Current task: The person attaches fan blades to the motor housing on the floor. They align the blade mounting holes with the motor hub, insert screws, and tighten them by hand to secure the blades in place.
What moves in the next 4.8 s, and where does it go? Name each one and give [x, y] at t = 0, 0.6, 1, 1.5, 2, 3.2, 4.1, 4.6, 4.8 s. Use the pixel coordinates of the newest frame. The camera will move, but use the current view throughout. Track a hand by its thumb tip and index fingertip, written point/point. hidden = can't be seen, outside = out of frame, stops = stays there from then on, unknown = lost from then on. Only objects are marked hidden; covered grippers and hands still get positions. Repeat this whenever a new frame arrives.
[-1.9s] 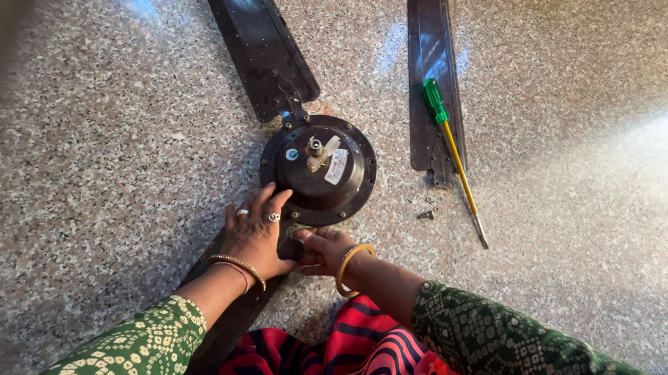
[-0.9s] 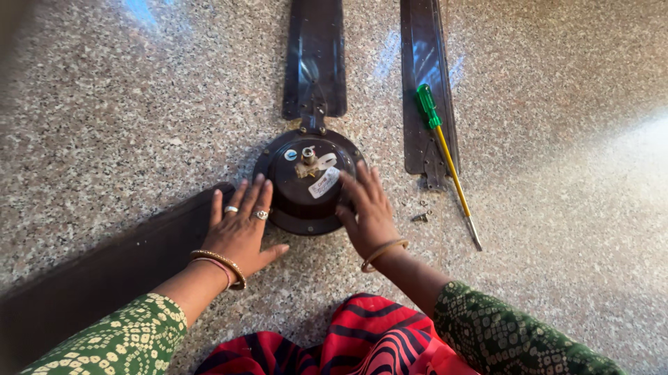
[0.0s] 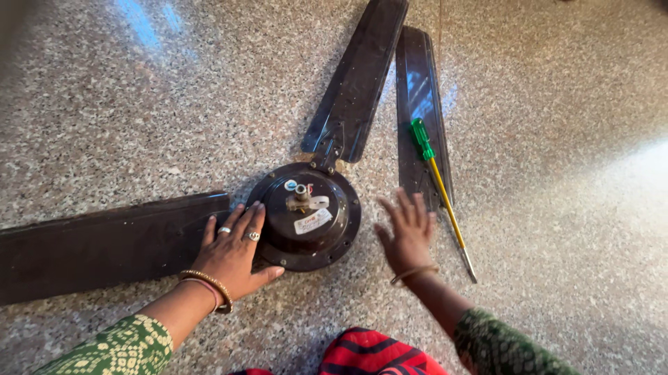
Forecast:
separate dark brown fan blade: [422, 117] [422, 117] [422, 117] [422, 117] [422, 117] [419, 117] [412, 118] [421, 125] [424, 135]
green-handled yellow screwdriver: [441, 192] [440, 190] [437, 187] [380, 171] [372, 176] [375, 182] stops
left hand: [280, 270]/[259, 204] [278, 270]/[260, 207] [275, 269]/[260, 204] [275, 268]/[260, 207] [273, 271]/[261, 206] [275, 225]/[259, 174] [272, 227]/[258, 178] [281, 228]/[269, 175] [320, 231]/[312, 176]
right hand: [376, 228]/[380, 199] [455, 232]/[457, 224] [447, 222]/[450, 217] [381, 207]/[386, 197] [371, 218]/[369, 207] [415, 220]/[451, 186] [394, 215]/[437, 182] [411, 223]/[458, 186] [417, 233]/[466, 192]

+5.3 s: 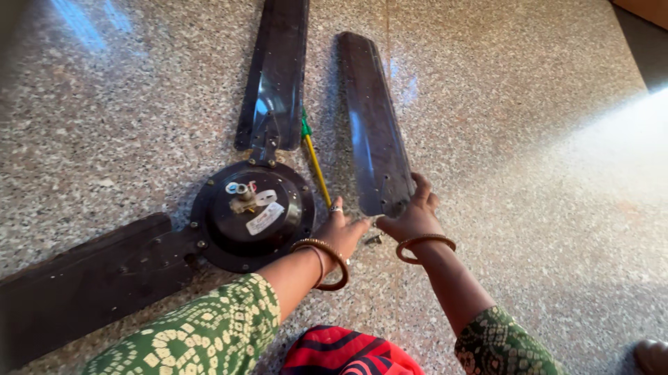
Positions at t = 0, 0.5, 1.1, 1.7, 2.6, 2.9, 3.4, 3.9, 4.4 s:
separate dark brown fan blade: [373, 125] [354, 121] [391, 163] [430, 205] [434, 212] [452, 219] [463, 219] [457, 224] [439, 200]
left hand: [369, 220]/[338, 193] [330, 185]/[326, 189] [329, 176]/[327, 178] [265, 232]/[290, 176] [258, 238]/[261, 191] [262, 237]/[259, 187] [259, 240]/[265, 180] [260, 238]/[272, 176] [262, 235]/[293, 186]
right hand: [380, 225]/[421, 175] [377, 199]/[397, 181] [432, 168]/[405, 169] [449, 212]/[435, 212] [436, 229]/[427, 231] [440, 231]/[432, 234] [435, 234]/[427, 237] [430, 239]/[424, 241] [425, 211]/[418, 216]

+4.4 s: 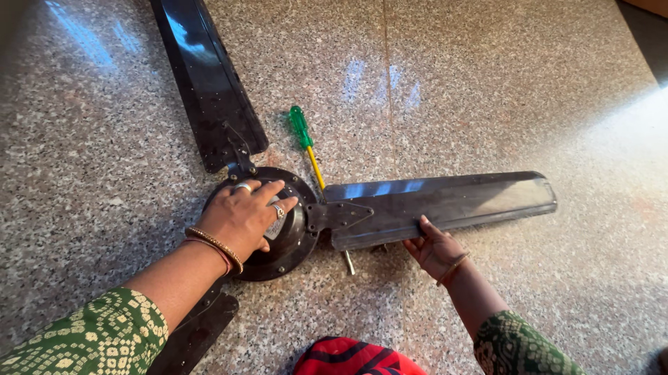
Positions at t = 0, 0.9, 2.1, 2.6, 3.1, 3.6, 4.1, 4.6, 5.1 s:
separate dark brown fan blade: [438, 207] [424, 196] [414, 182] stops
small metal washer: hidden hidden hidden hidden [358, 239] [361, 235] [353, 243] [357, 232] [343, 229]
left hand: [265, 247]/[294, 198] [267, 246]/[288, 203] [294, 250]/[310, 212] [358, 248]/[361, 245] [351, 232]/[350, 228] [351, 239]/[353, 235] [350, 243]/[349, 238] [354, 235]/[350, 231] [341, 234]/[334, 226]
right hand: [425, 218]/[419, 223] [412, 206]/[410, 220] [396, 235]/[395, 228] [375, 249]/[377, 241] [364, 246]/[366, 240] [364, 245]/[363, 233] [389, 237]/[384, 232] [387, 237]/[388, 237] [383, 242]/[388, 243]

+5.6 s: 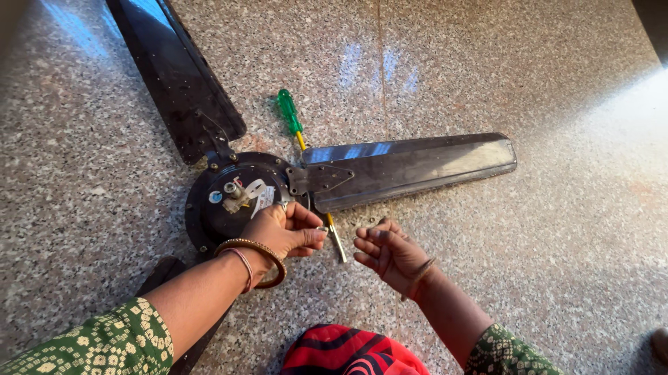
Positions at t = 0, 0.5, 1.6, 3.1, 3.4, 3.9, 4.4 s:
small metal screw: [371, 232] [365, 233] [335, 241] [326, 246] [325, 247] stops
small metal washer: [324, 229] [321, 229] [329, 243] [321, 247] stops
left hand: [320, 232]/[316, 226] [315, 231]/[312, 224] [327, 248]/[323, 239] [325, 257]/[320, 243] [323, 256]/[319, 241] stops
right hand: [378, 232]/[378, 232] [374, 240]/[363, 235] [352, 242]/[342, 241] [336, 253]/[339, 248] [335, 255]/[335, 249] stops

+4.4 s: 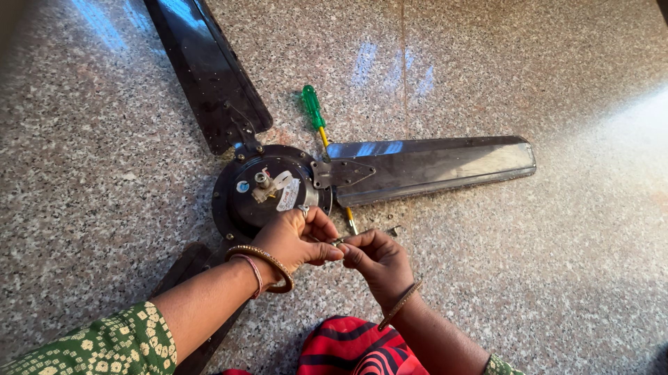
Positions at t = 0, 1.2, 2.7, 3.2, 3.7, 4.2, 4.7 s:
separate dark brown fan blade: [430, 168] [430, 168] [430, 168] [436, 169] [435, 172] [437, 181] [438, 183]
small metal screw: [338, 242] [331, 239] [390, 196] [392, 189] [395, 195] [399, 214] [398, 215]
left hand: [338, 252]/[333, 237] [334, 252]/[321, 238] [318, 223]/[323, 199] [296, 232]/[320, 178] [298, 233]/[321, 194] [297, 228]/[330, 212] [284, 258]/[332, 211]
right hand: [348, 249]/[349, 247] [341, 251]/[337, 247] [395, 205]/[391, 204] [396, 193]/[390, 192] [401, 199]/[398, 199] [406, 218]/[402, 217] [404, 220]/[400, 218]

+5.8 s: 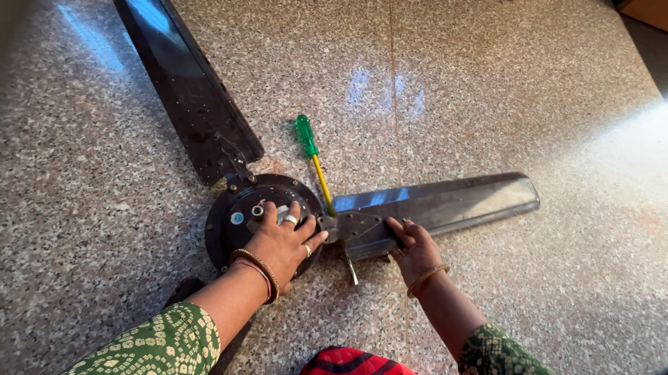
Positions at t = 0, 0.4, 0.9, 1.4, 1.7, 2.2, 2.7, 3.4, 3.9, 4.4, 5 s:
separate dark brown fan blade: [434, 211] [439, 220] stops
small metal screw: [405, 221] [401, 224] [403, 227] [403, 227] [403, 227] [328, 216] hidden hidden hidden hidden hidden
left hand: [285, 288]/[323, 231] [288, 287]/[318, 224] [287, 285]/[319, 226] [289, 282]/[319, 226] [289, 280]/[318, 226] [291, 279]/[317, 229] [292, 279]/[304, 243] [303, 254]/[324, 222] [293, 283]/[319, 228] [292, 280]/[321, 228] [292, 268]/[316, 230]
right hand: [412, 224]/[407, 222] [408, 229]/[405, 227] [409, 230]/[407, 229] [408, 232]/[408, 231] [405, 235]/[406, 237] [333, 217]/[337, 209] [325, 217]/[330, 210] stops

